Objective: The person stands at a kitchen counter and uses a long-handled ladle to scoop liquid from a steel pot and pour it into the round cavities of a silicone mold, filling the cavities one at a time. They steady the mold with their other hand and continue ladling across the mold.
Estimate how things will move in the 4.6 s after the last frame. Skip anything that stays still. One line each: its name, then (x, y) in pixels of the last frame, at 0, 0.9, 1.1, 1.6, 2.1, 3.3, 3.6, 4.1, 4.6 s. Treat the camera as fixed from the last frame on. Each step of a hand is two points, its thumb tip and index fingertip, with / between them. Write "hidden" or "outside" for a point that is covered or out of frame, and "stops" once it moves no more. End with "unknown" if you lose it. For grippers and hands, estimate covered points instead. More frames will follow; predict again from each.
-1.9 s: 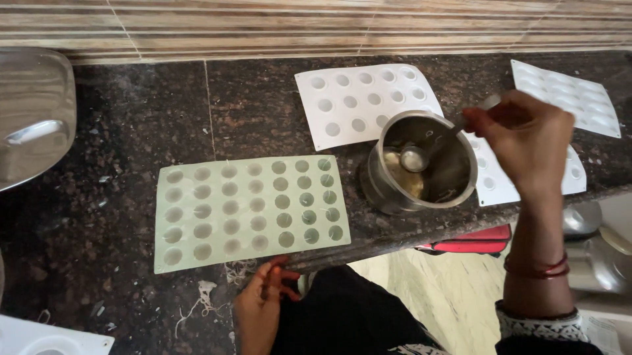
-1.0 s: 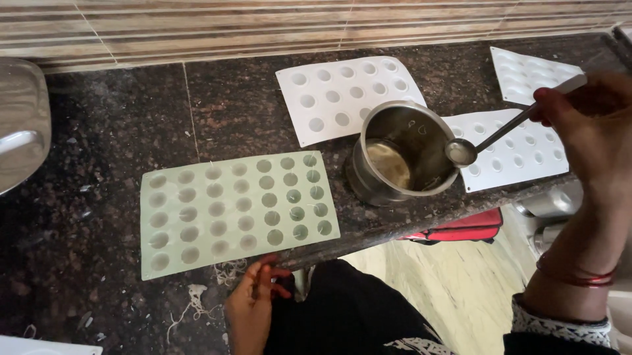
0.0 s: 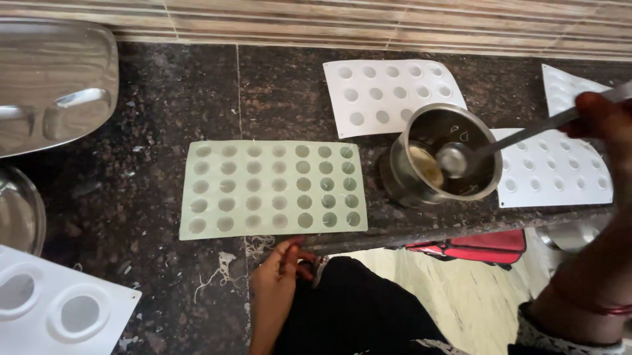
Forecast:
long-handled steel ladle: (523, 135) (374, 151) (380, 148) (396, 149) (398, 149) (394, 152) (394, 152) (386, 153) (368, 157)
left hand: (296, 250)/(303, 241) (299, 236)/(297, 229) (312, 208)/(308, 198) (323, 191)/(329, 187) (319, 188)/(321, 179) (317, 187)/(322, 173) (316, 183)/(321, 173) (317, 182)/(321, 174) (293, 184)/(296, 175)
right hand: (563, 105)/(573, 108) (390, 126)/(400, 127) (397, 126)/(408, 127) (417, 128)/(429, 126) (414, 131)/(423, 132) (408, 132)/(420, 136) (409, 133)/(419, 134) (401, 136)/(412, 136) (372, 140)/(386, 136)

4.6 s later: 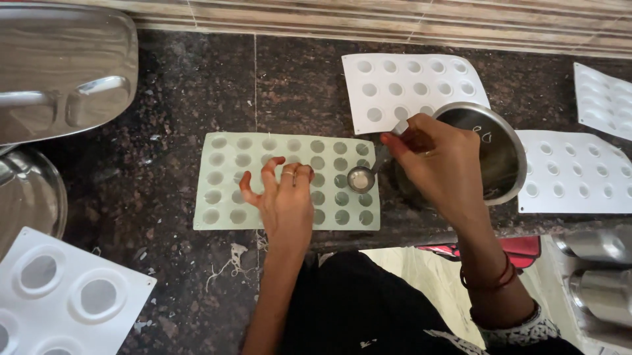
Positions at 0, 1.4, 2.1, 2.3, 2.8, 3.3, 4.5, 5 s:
long-handled steel ladle: (381, 156) (342, 158) (367, 147) (415, 131) (517, 121) (480, 137) (511, 135) (530, 131)
left hand: (304, 180)/(307, 171) (302, 181)/(297, 178) (305, 182)/(299, 180) (306, 183)/(300, 182) (312, 190)/(307, 188) (315, 194)/(312, 191) (312, 212)/(306, 207) (309, 227)/(301, 221)
right hand: (387, 139)/(401, 135) (332, 149)/(347, 142) (372, 132)/(381, 128) (437, 111)/(445, 109) (567, 89)/(590, 97) (498, 112)/(506, 112) (541, 109)/(551, 116) (582, 106)/(587, 115)

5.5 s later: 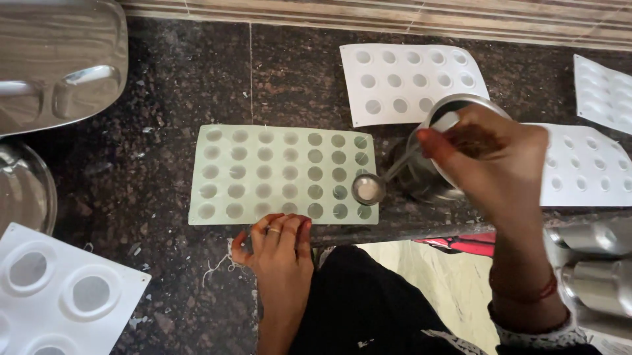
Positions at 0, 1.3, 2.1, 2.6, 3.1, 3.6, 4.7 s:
long-handled steel ladle: (403, 160) (352, 168) (395, 162) (369, 184) (343, 192) (336, 192) (335, 201)
left hand: (308, 226)/(300, 220) (304, 223)/(296, 217) (309, 213)/(303, 207) (309, 223)/(303, 215) (301, 222)/(295, 215) (296, 225)/(289, 214) (290, 224)/(284, 216)
right hand: (429, 135)/(438, 143) (343, 156)/(362, 152) (406, 141)/(424, 138) (369, 167)/(383, 162) (327, 173)/(344, 168) (315, 170)/(330, 163) (299, 164)/(309, 159)

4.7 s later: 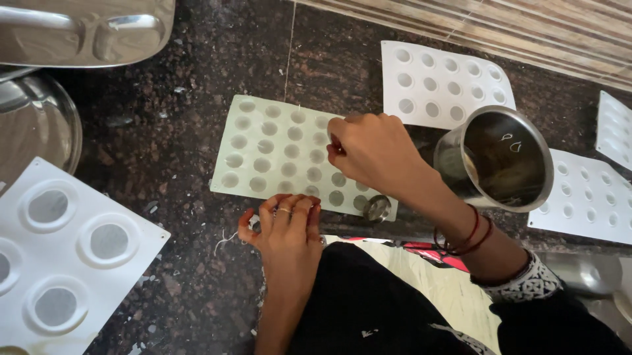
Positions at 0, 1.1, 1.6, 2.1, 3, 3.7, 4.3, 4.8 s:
long-handled steel ladle: (365, 192) (530, 144) (533, 146) (526, 149) (552, 168) (572, 155) (602, 152) (582, 129)
steel pot: (497, 160) (497, 160) (497, 160) (497, 160) (525, 168) (539, 170) stops
left hand: (315, 209)/(310, 200) (336, 214)/(334, 206) (372, 210)/(372, 200) (375, 207)/(376, 197) (385, 203)/(386, 194) (379, 206)/(379, 197) (374, 200)/(373, 191) (364, 192)/(361, 183)
right hand: (334, 150)/(345, 146) (544, 140)/(555, 136) (543, 146)/(552, 134) (548, 137)/(553, 132) (575, 163)/(581, 163) (596, 152)/(605, 147) outside outside

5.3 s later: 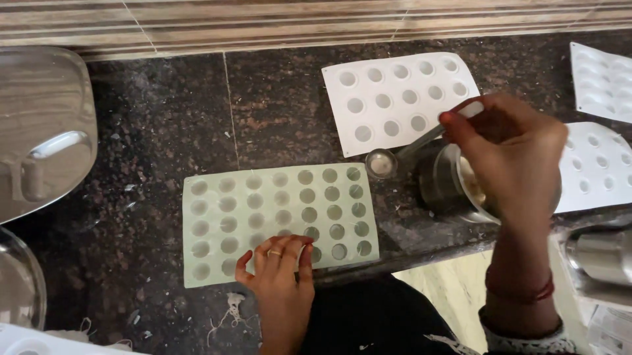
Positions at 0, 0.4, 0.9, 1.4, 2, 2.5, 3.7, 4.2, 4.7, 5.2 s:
long-handled steel ladle: (423, 141) (401, 148) (393, 150) (386, 153) (399, 153) (396, 167) (375, 189) (370, 188) (489, 150) (524, 170)
right hand: (448, 118)/(457, 112) (416, 131)/(425, 122) (403, 135)/(413, 127) (390, 143)/(398, 131) (411, 139)/(421, 127) (409, 156)/(417, 143) (367, 197)/(375, 187) (369, 220)/(370, 212) (530, 147)/(542, 145) (545, 152)/(552, 149)

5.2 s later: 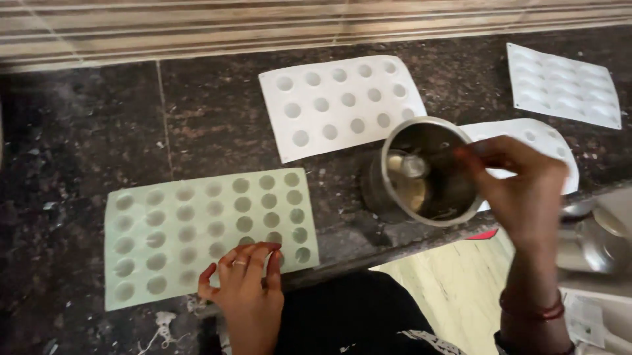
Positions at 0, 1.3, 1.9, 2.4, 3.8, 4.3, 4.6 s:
long-handled steel ladle: (454, 170) (475, 151) (340, 192) (323, 195) (291, 203) (285, 202) (282, 205)
left hand: (278, 255)/(273, 247) (283, 256)/(278, 248) (264, 259)/(256, 252) (258, 260)/(252, 252) (252, 261)/(242, 254) stops
right hand: (471, 152)/(477, 148) (511, 140)/(520, 144) (354, 182)/(362, 171) (328, 191)/(338, 181) (287, 203)/(300, 195) (279, 202)/(293, 194) (273, 204)/(285, 195)

